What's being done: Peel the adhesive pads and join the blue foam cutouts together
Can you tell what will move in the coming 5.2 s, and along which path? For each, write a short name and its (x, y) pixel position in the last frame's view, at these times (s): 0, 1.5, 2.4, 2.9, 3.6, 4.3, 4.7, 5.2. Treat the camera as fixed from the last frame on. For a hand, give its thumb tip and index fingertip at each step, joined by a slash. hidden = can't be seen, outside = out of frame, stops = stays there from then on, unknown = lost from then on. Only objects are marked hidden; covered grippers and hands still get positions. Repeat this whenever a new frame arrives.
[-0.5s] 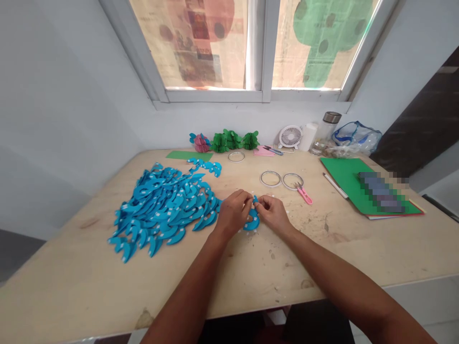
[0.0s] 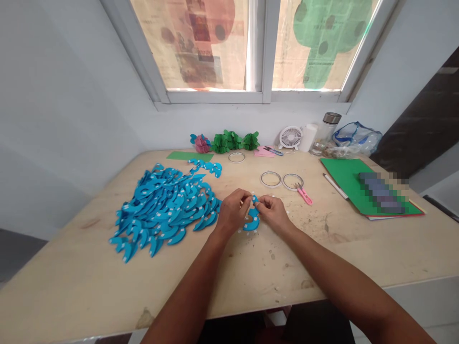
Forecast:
curved blue foam cutout: hidden (240, 211) (240, 211) (243, 212) (255, 197) (255, 193) (245, 198) (237, 200)
left hand: (249, 198)/(251, 201) (240, 196)/(245, 195) (222, 195)/(227, 193) (236, 211)/(239, 213) (244, 194)/(240, 199) (237, 201)/(239, 182) (246, 200)/(246, 196) (236, 197)/(233, 196)

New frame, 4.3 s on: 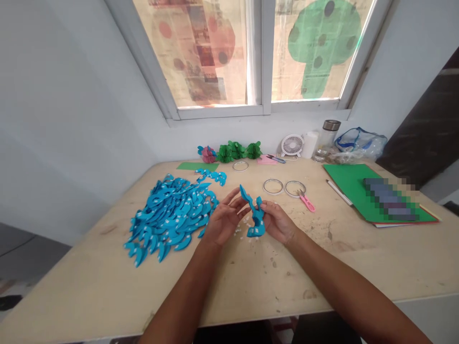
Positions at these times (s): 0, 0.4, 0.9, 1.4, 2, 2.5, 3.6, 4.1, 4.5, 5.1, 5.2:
curved blue foam cutout: (248, 199) (238, 204) (231, 205) (248, 214) (249, 213) (248, 213) (246, 212) stops
left hand: (237, 208)/(240, 190) (246, 207)/(246, 202) (236, 204)/(234, 203) (250, 214)/(248, 216) (253, 213)/(250, 215) (252, 212)/(249, 216) (252, 213)/(253, 212) (252, 212)/(252, 212) (252, 212)/(252, 213) (251, 212)/(252, 205) (250, 212)/(251, 202)

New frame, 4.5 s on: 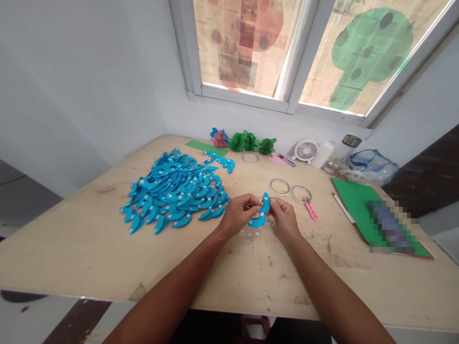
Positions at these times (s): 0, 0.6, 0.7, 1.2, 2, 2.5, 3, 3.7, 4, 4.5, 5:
left hand: (262, 208)/(262, 210) (261, 208)/(262, 202) (260, 208)/(262, 198) (260, 207)/(263, 197) (261, 208)/(265, 198) (262, 209)/(264, 197) (262, 211)/(266, 199) (263, 211)/(268, 199) (264, 211)/(268, 200) (262, 205)/(264, 205) (263, 211)/(262, 220)
right hand: (270, 200)/(267, 209) (271, 199)/(267, 204) (271, 198)/(268, 199) (268, 203)/(269, 202) (269, 202)/(271, 202) (269, 201)/(272, 199) (270, 201)/(269, 198) (270, 201)/(271, 197) stops

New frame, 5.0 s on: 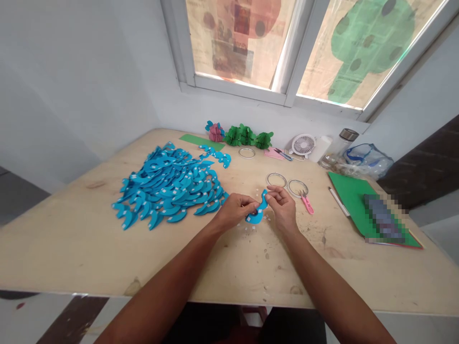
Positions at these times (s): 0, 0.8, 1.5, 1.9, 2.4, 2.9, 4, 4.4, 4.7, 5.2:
stack of joined blue foam cutouts: (257, 215) (256, 216) (256, 216) (256, 210) (261, 208) (261, 209) (252, 206) (254, 209) (254, 213) (253, 217)
curved blue foam cutout: (263, 203) (263, 204) (263, 202) (259, 195) (262, 193) (260, 196) (256, 195) (258, 198) (261, 199) (261, 200)
left hand: (259, 206)/(258, 215) (257, 207)/(258, 215) (258, 205)/(258, 212) (256, 198)/(257, 205) (258, 203)/(260, 194) (259, 205)/(260, 199) (256, 201)/(256, 196) (257, 205)/(258, 199) (258, 208)/(258, 203) (257, 210)/(259, 205)
right hand: (267, 196)/(269, 189) (266, 195)/(264, 194) (269, 192)/(263, 195) (261, 199)/(260, 201) (264, 197)/(264, 201) (264, 197)/(263, 202) (262, 200)/(258, 200) (266, 198)/(262, 200) stops

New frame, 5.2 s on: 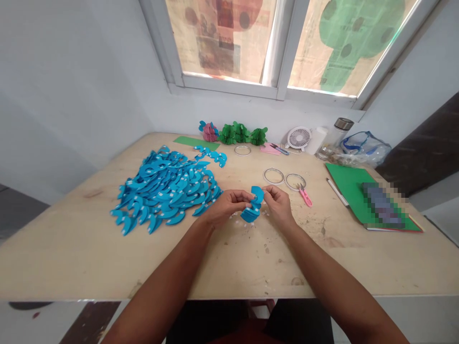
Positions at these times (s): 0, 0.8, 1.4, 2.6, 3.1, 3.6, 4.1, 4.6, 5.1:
stack of joined blue foam cutouts: (250, 213) (249, 213) (248, 210) (245, 201) (252, 205) stops
curved blue foam cutout: (257, 196) (258, 196) (256, 196) (251, 190) (252, 188) stops
left hand: (254, 206)/(255, 201) (253, 206)/(255, 201) (253, 204)/(253, 199) (248, 194)/(247, 191) (250, 200)/(249, 192) (251, 201)/(249, 193) (253, 202)/(252, 190) (252, 201)/(252, 193) (255, 203)/(255, 192)
right hand: (262, 192)/(260, 195) (261, 193)/(259, 195) (260, 193)/(258, 196) (262, 192)/(258, 195) (258, 194)/(255, 201) (258, 193)/(259, 205) (256, 197)/(256, 201) stops

